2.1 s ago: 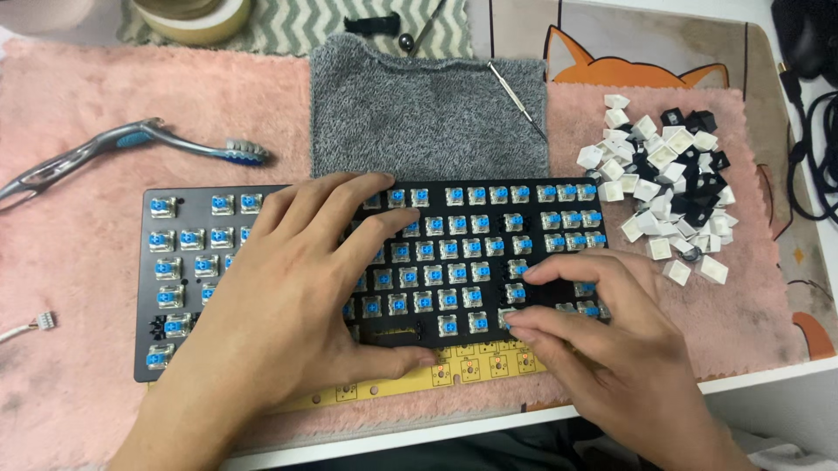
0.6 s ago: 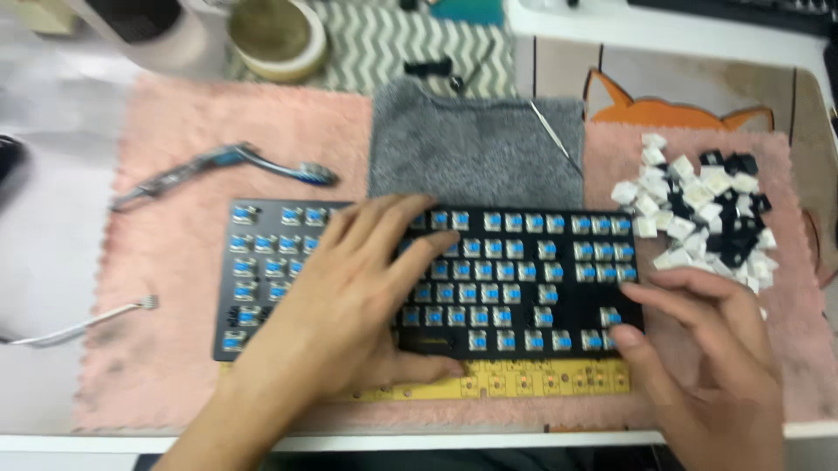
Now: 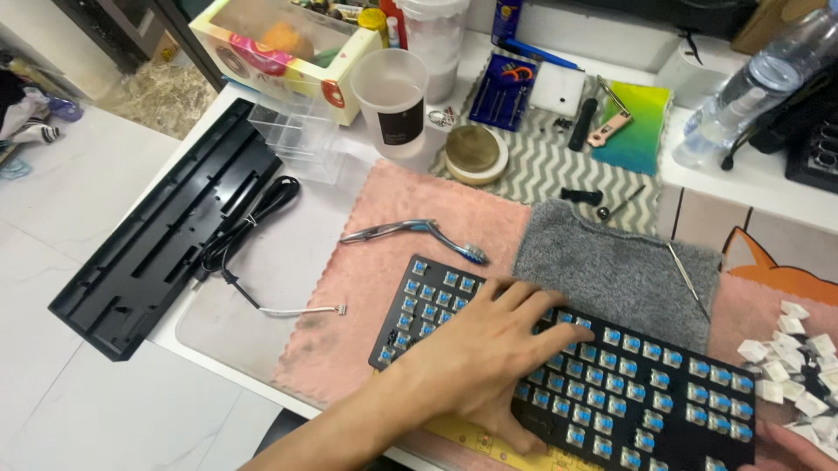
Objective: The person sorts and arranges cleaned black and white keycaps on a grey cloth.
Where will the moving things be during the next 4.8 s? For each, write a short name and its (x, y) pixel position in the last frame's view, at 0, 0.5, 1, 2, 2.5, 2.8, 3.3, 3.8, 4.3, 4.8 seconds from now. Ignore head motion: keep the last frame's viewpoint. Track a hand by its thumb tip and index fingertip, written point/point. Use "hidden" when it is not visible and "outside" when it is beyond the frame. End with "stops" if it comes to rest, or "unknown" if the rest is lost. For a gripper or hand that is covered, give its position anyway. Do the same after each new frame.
black keyboard plate with blue switches: (557, 377) (471, 352) outside (200, 127) (304, 151) stops
yellow circuit board: (504, 451) (504, 451) (504, 451) (504, 451) (504, 451) (504, 451) (543, 417) (550, 433) (397, 353) (308, 296)
white spacebar keycap: hidden hidden hidden (557, 392) (557, 392) (561, 391) (797, 452) (752, 440) (755, 437) (759, 435)
left hand: (532, 463)/(586, 331) (473, 445)/(479, 291) (137, 417)/(66, 299) (195, 298)/(204, 233) (227, 266)/(237, 242) (354, 311)/(355, 272) (481, 379)/(482, 319) (468, 384)/(456, 346) (280, 336)/(285, 341) (230, 318)/(242, 312)

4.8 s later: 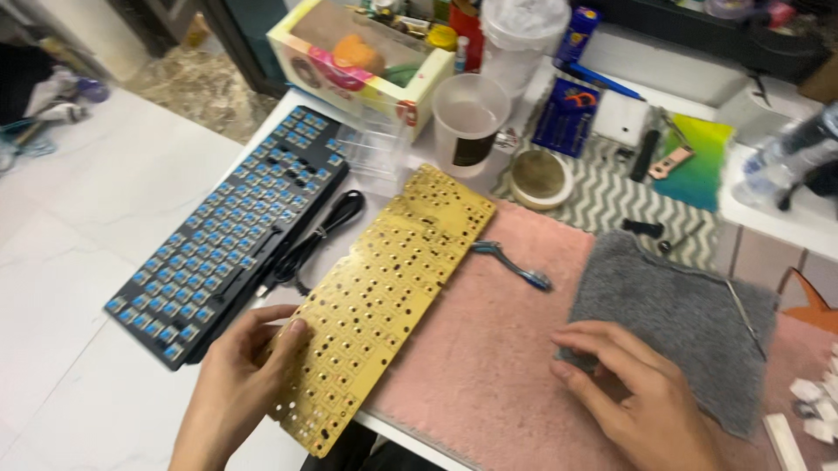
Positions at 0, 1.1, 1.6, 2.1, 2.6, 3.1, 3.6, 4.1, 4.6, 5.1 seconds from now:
yellow circuit board: (380, 307) (403, 272) stops
white spacebar keycap: (786, 445) (786, 445) (786, 445) (786, 445) (781, 452) (647, 411) (661, 421) (651, 427) (640, 426) (631, 425)
thin metal tool: (746, 319) (767, 287) (785, 302) stops
grey cloth: (670, 327) (679, 326) (669, 318) (598, 379) (635, 380) (635, 375) (653, 380) stops
left hand: (302, 324)/(308, 317) (621, 376)/(619, 364) (600, 368)/(647, 346) (512, 429)/(509, 446) (530, 409)/(546, 406) (552, 415)/(556, 399) (620, 414)/(635, 389) (670, 427)/(684, 407) outside (740, 421)/(755, 410)
right hand: (565, 370)/(555, 347) (782, 309)/(779, 305) (718, 424)/(729, 386) outside outside outside (730, 468)/(739, 442) outside outside outside

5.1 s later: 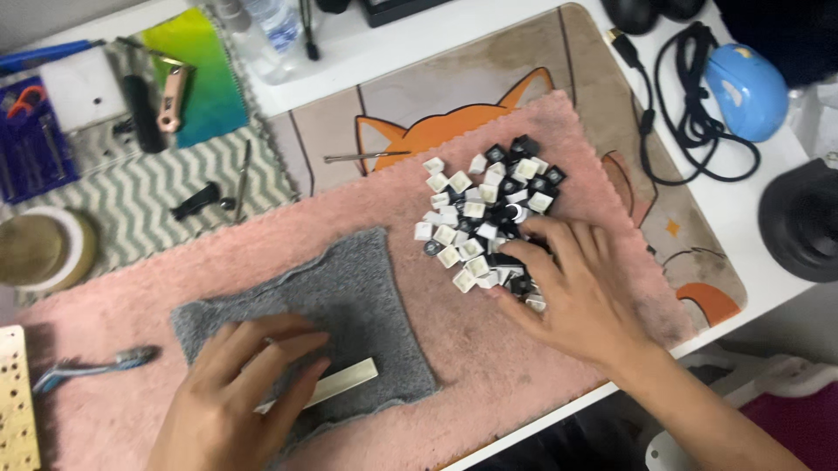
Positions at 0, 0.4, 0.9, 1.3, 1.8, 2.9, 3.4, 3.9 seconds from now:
handful of black and white keycaps: (517, 272) (524, 264) (521, 261) (254, 380) (272, 367) (272, 359) (255, 381) (290, 366)
left hand: (319, 363)/(324, 340) (286, 430)/(272, 387) outside/(170, 403) (204, 457)/(166, 380) (224, 430)/(203, 374) unknown
right hand: (494, 289)/(506, 245) (510, 263)/(517, 246) (495, 257)/(496, 243) (223, 394)/(216, 376) (292, 398)/(254, 352) (262, 398)/(234, 359) (212, 406)/(184, 393) (372, 408)/(363, 385)

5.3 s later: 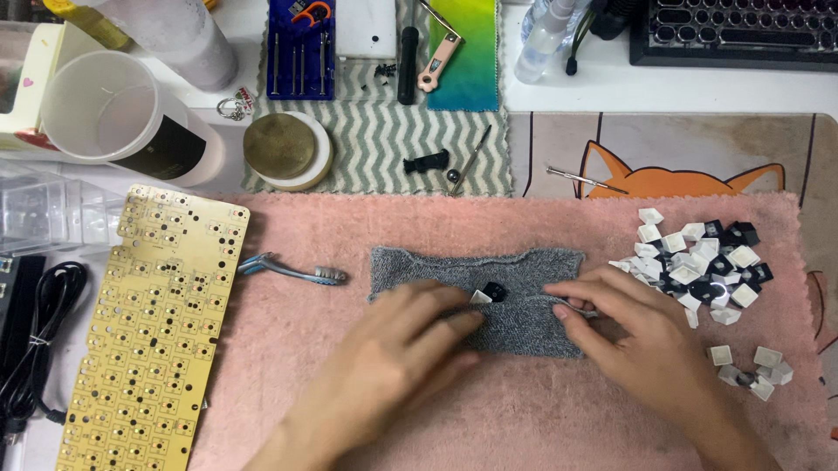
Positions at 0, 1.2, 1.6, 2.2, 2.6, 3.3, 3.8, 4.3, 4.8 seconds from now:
grey cloth: (478, 304) (476, 295) (478, 289) (475, 291) (472, 292) (475, 285) (476, 289) (471, 288) (481, 309)
left hand: (474, 356)/(473, 313) (474, 353)/(478, 306) (462, 295)/(451, 293) (446, 276)/(418, 298) (467, 341)/(443, 306) (435, 337)/(440, 256) (358, 299)/(416, 255) (322, 302)/(393, 246) (366, 321)/(408, 272)
right hand: (561, 312)/(545, 294) (499, 354)/(490, 306) (502, 308)/(498, 292) (506, 305)/(501, 280) (491, 341)/(504, 290) (552, 310)/(532, 260) (575, 303)/(555, 282) (579, 311)/(554, 291) (595, 321)/(580, 306)

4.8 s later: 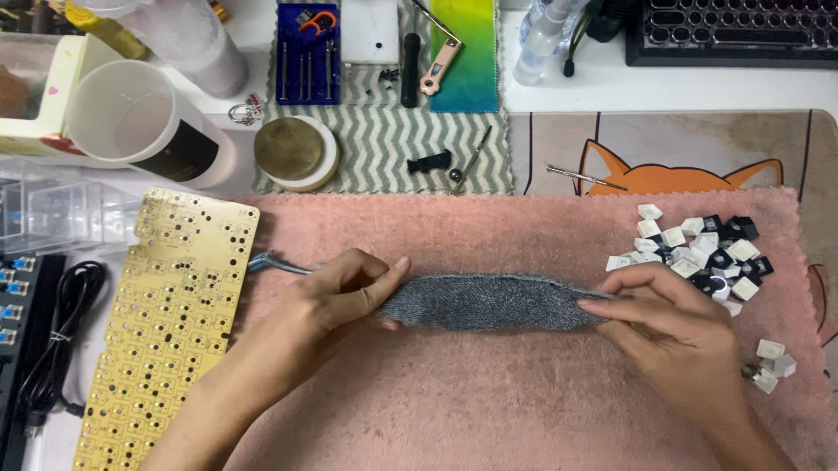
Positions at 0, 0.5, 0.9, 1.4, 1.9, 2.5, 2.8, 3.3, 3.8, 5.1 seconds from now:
grey cloth: (487, 302) (477, 316) (468, 316) (464, 320) (465, 317) (471, 323) (463, 322) (509, 345) (465, 319) (453, 330)
left hand: (376, 314)/(416, 265) (377, 329)/(412, 301) (381, 336)/(386, 297) (358, 331)/(354, 299) (354, 327)/(355, 312) (343, 327)/(344, 312) (312, 337)/(312, 330) (304, 331)/(305, 322) (279, 325)/(276, 315) (287, 311)/(289, 307)
right hand: (599, 314)/(584, 299) (570, 331)/(564, 289) (570, 337)/(555, 300) (593, 330)/(582, 305) (599, 324)/(585, 306) (627, 338)/(613, 331) (630, 324)/(618, 314) (685, 326)/(659, 310) (668, 331)/(661, 323) (628, 367)/(614, 362)

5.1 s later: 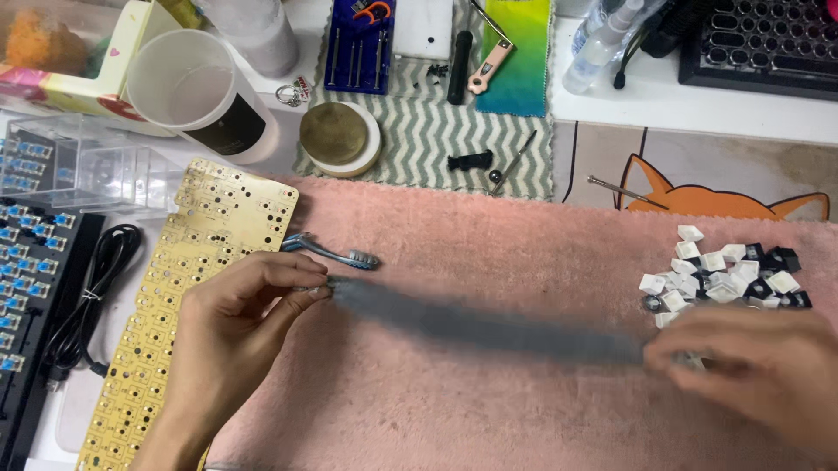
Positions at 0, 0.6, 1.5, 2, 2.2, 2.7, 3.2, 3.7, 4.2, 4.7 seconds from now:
grey cloth: (484, 330) (482, 325) (493, 329) (493, 329) (493, 329) (493, 329) (493, 329) (493, 329) (486, 328) (486, 296)
white keycap: hidden hidden (482, 139) (483, 134) (481, 135) (477, 192) (467, 212) (462, 217) stops
white keycap: hidden hidden (493, 95) (493, 95) (493, 95) (493, 95) (487, 92) (493, 215) (470, 200) (470, 200)
white keycap: hidden hidden hidden hidden hidden (516, 75) (508, 124) (499, 176) (490, 232) (490, 232)
left hand: (321, 293)/(324, 289) (316, 299)/(318, 294) (437, 238)/(424, 233) (473, 151)/(477, 126) (473, 156)/(481, 118) (478, 212)/(470, 142) (470, 229)/(458, 157) (450, 234)/(465, 172) (405, 332)/(417, 311) (405, 292)/(400, 287)
right hand: (661, 387)/(647, 380) (663, 384)/(639, 378) (572, 95)/(556, 85) (563, 58)/(549, 40) (564, 56)/(548, 31) (524, 81)/(503, 48) (479, 101)/(481, 87) (493, 230)/(466, 193) (558, 370)/(549, 337) (566, 313)/(563, 294)

